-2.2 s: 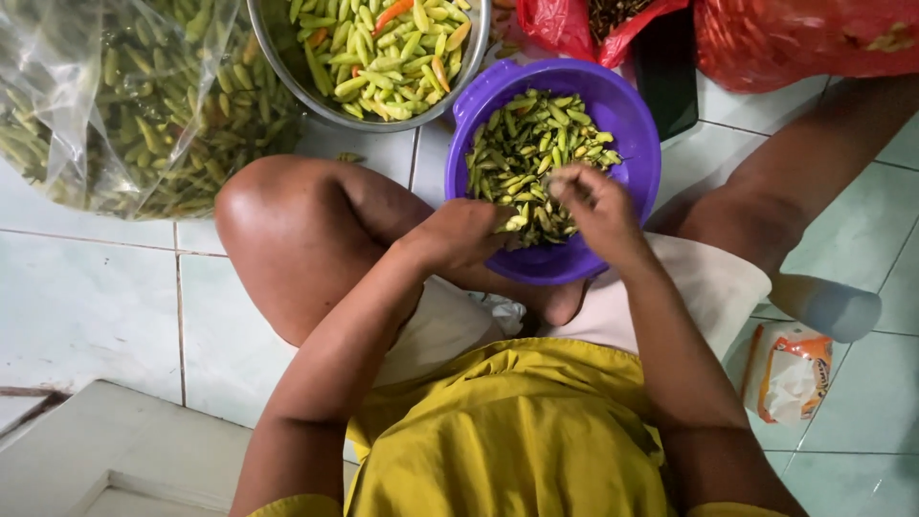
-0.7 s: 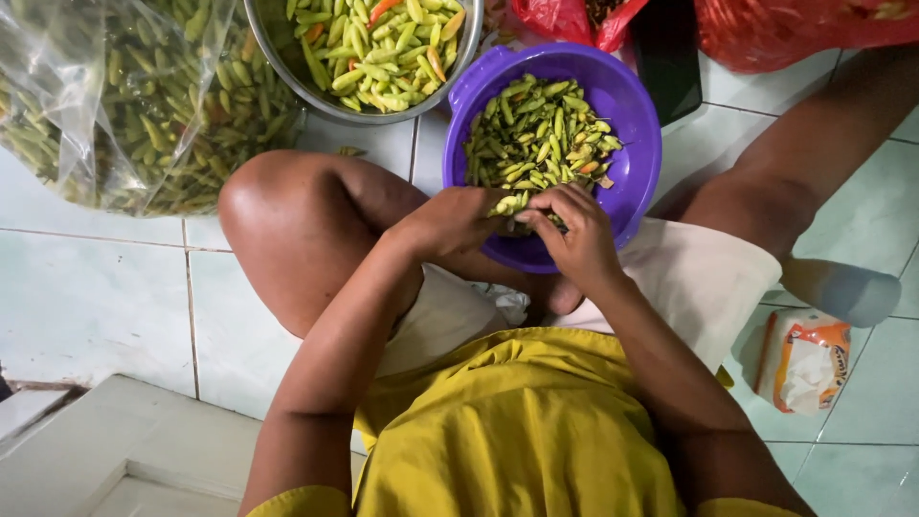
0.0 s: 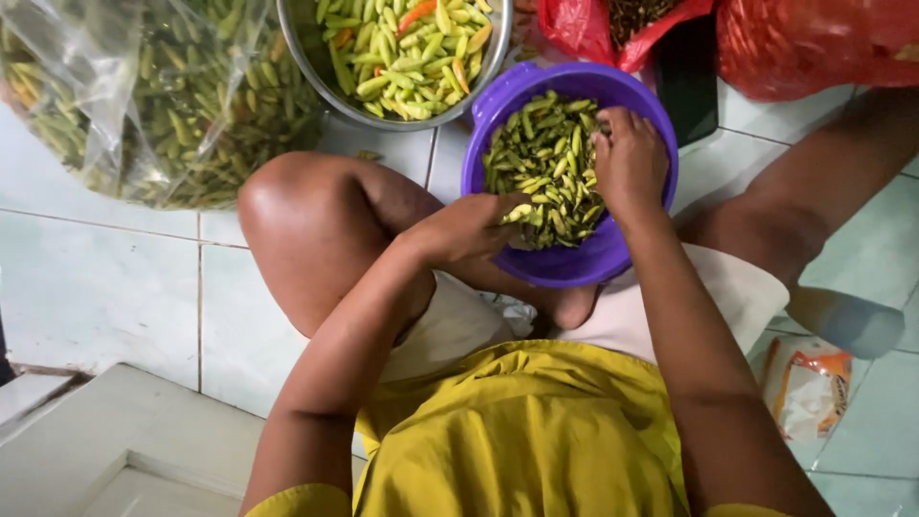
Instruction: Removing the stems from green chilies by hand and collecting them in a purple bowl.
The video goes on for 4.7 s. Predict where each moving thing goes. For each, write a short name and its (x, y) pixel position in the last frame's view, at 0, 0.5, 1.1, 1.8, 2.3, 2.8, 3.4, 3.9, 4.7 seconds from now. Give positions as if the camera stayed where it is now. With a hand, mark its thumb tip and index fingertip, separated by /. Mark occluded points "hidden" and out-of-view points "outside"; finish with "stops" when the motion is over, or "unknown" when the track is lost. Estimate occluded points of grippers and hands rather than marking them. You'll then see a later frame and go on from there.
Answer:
small green chili: hidden (594, 146) (556, 179) (532, 218) (527, 207) hidden hidden hidden hidden
small green chili: hidden hidden hidden hidden hidden (548, 157) (519, 200) (520, 210) (518, 189)
left hand: (515, 232)/(527, 201) (440, 86)/(304, 19) (521, 184)/(551, 152) (528, 230)/(514, 246) (513, 223)/(528, 201) (507, 218)/(510, 203) (501, 213)/(509, 197) (504, 226)/(492, 224) (509, 209)/(524, 188)
right hand: (598, 138)/(600, 120) (611, 167)/(612, 142) (576, 181)/(575, 171) (547, 222)/(546, 215) (561, 131)/(566, 115) (560, 173)/(566, 163) (539, 211)/(540, 200) (537, 224)/(532, 219) (576, 163)/(580, 144)

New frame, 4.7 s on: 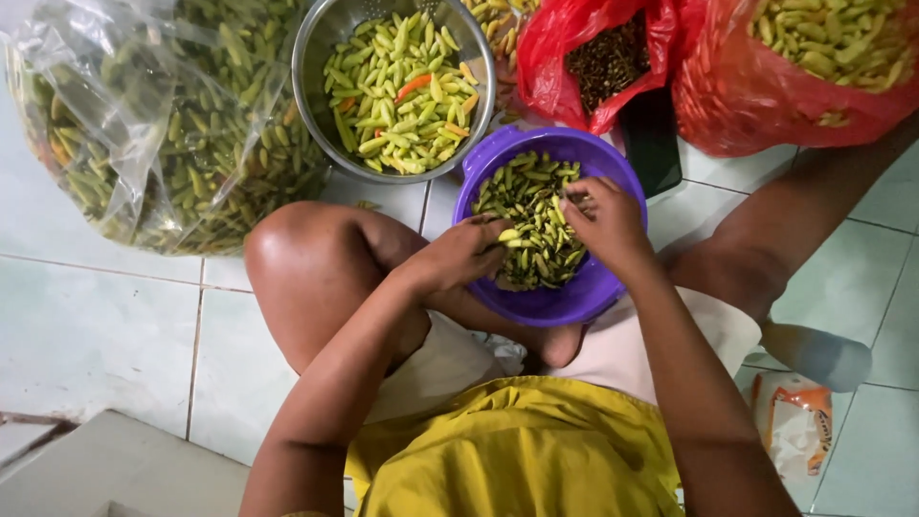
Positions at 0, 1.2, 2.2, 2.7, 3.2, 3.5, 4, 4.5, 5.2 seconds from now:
small green chili: (559, 207) (505, 249) (512, 235) hidden hidden hidden hidden hidden hidden
small green chili: hidden hidden hidden (548, 200) (534, 223) (530, 231) (520, 247) hidden hidden
left hand: (499, 253)/(514, 234) (497, 264)/(501, 221) (494, 267)/(499, 224) (453, 152)/(351, 91) (532, 243)/(523, 157) (532, 244)/(536, 176) (525, 249)/(527, 240) (445, 173)/(448, 158) (493, 203)/(485, 150)
right hand: (561, 211)/(565, 194) (511, 247)/(511, 251) (539, 188)/(546, 179) (564, 221)/(564, 203) (556, 224)/(556, 228) (548, 232)/(542, 241) (539, 241)/(535, 258) (528, 174)/(518, 155) (536, 204)/(536, 197)

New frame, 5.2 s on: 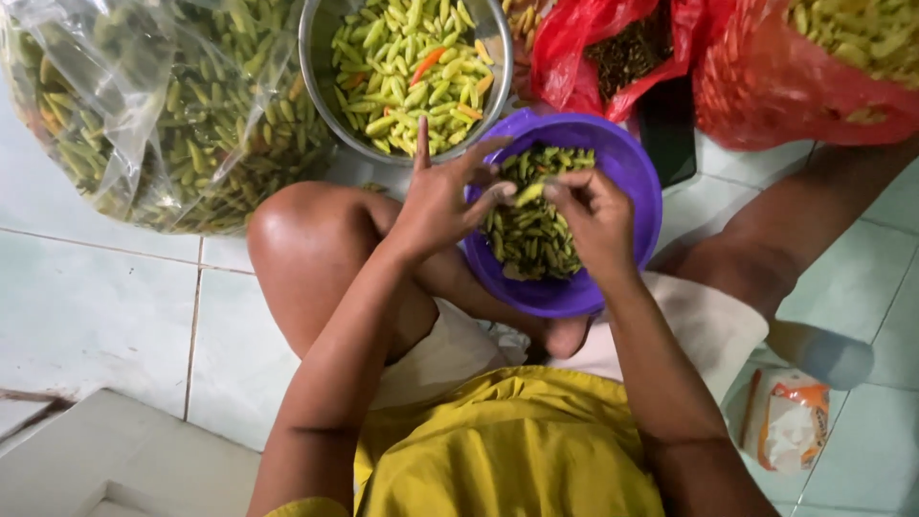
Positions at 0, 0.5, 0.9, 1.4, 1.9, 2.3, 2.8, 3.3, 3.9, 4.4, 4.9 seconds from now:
small green chili: (530, 192) (510, 174) (495, 153) (497, 156) (515, 181) (510, 174) (505, 177) (504, 168) (472, 141) (467, 140) hidden
left hand: (509, 191)/(503, 136) (503, 189)/(508, 173) (499, 162)/(507, 154) (494, 165)/(501, 156) (512, 193)/(510, 188) (514, 186)/(512, 176) (509, 193)/(506, 180) (511, 180)/(504, 175) (482, 150)/(479, 149) (473, 152)/(468, 142) (432, 96)/(388, 41)
right hand: (551, 194)/(552, 187) (528, 175)/(532, 173) (549, 173)/(547, 158) (513, 186)/(523, 171) (532, 199)/(528, 185) (526, 194)/(534, 185) (524, 201)/(533, 192) (530, 194)/(529, 190) (530, 171)/(530, 155) (522, 198)/(524, 186) (544, 218)/(548, 185)

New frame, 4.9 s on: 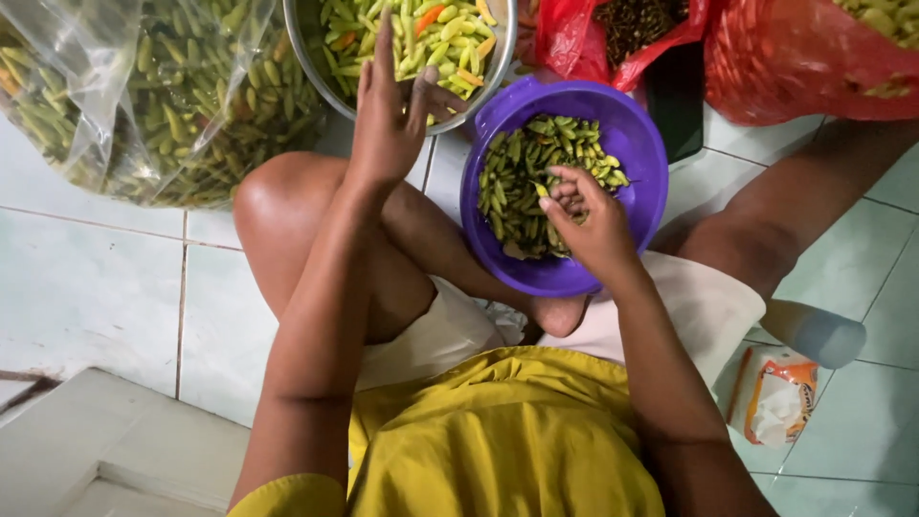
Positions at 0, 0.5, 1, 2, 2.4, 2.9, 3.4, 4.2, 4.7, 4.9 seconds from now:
small green chili: (541, 190) (534, 201) (523, 195) hidden hidden hidden hidden hidden hidden hidden
small green chili: hidden hidden hidden (556, 163) (543, 181) (515, 168) (514, 202) hidden hidden hidden
small green chili: hidden hidden hidden hidden hidden hidden hidden (560, 160) (526, 174) (522, 167)
left hand: (433, 76)/(387, 16) (521, 189)/(509, 102) (516, 206)/(515, 195) (438, 129)/(449, 83) (477, 155)/(486, 101) (499, 188)/(509, 163) (489, 210)/(508, 195) (439, 118)/(430, 52) (488, 180)/(509, 136) (490, 190)/(511, 162)
right hand: (545, 207)/(551, 173) (550, 195)/(548, 185) (537, 194)/(537, 193) (563, 174)/(569, 167) (561, 189)/(557, 174) (531, 170)/(535, 164) (538, 202)/(533, 193) (561, 171)/(568, 163) (544, 178)/(542, 167) (544, 171)/(543, 159)

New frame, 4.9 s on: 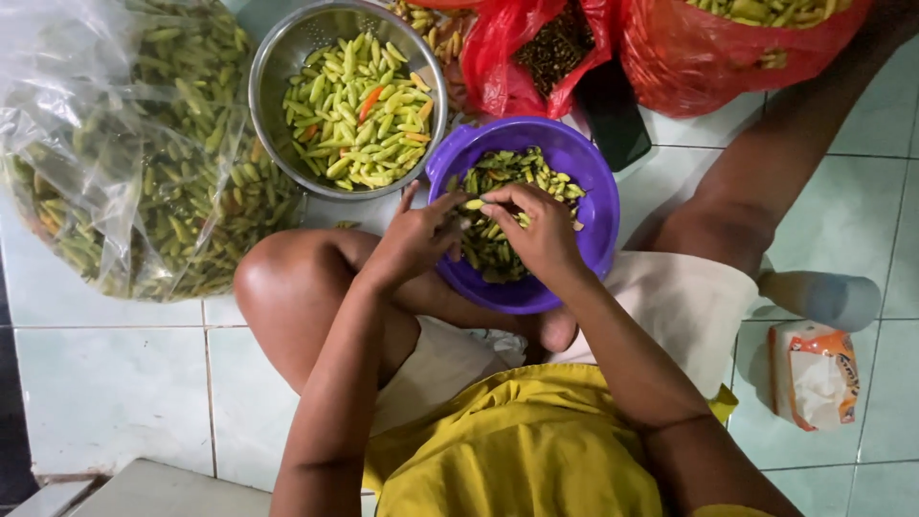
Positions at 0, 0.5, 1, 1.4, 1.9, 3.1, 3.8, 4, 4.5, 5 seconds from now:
small green chili: (474, 204) (472, 225) (473, 238) (473, 238) hidden hidden hidden hidden hidden hidden
left hand: (454, 231)/(469, 200) (457, 232)/(469, 221) (456, 240)/(477, 231) (455, 247)/(470, 242) (458, 259)/(469, 250) (448, 281)/(459, 264) (391, 185)/(392, 161) (362, 167)/(332, 124) (456, 200)/(449, 150) (493, 226)/(493, 187)
right hand: (488, 204)/(485, 194) (480, 227)/(482, 215) (486, 237)/(482, 231) (495, 232)/(490, 228) (482, 187)/(483, 173) (527, 207)/(524, 191) (477, 235)/(479, 228) (499, 230)/(500, 216) (538, 219)/(535, 204) (538, 214)/(538, 206)

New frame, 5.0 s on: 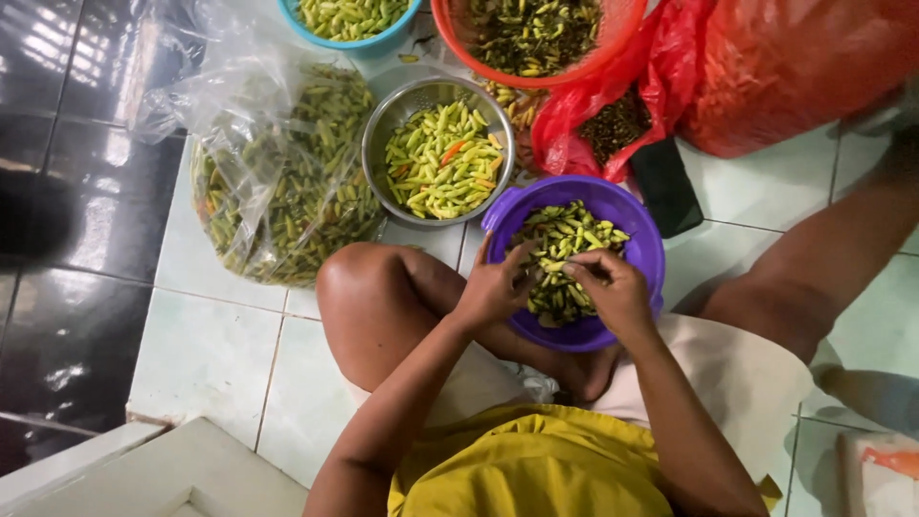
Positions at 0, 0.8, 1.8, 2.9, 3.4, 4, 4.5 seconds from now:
small green chili: (554, 267) (558, 279) (492, 243) (488, 239) (484, 232) hidden hidden
small green chili: hidden hidden hidden hidden hidden (561, 286) (538, 282)
left hand: (531, 276)/(535, 242) (547, 289)/(547, 277) (490, 255)/(494, 239) (486, 257)/(495, 237) (486, 246)/(487, 232) (544, 285)/(550, 255) (530, 280)/(536, 279)
right hand: (571, 269)/(573, 262) (568, 276)/(567, 281) (526, 278)/(525, 256) (584, 294)/(582, 267) (581, 306)/(587, 296) (575, 291)/(578, 288) (548, 278)/(550, 287)

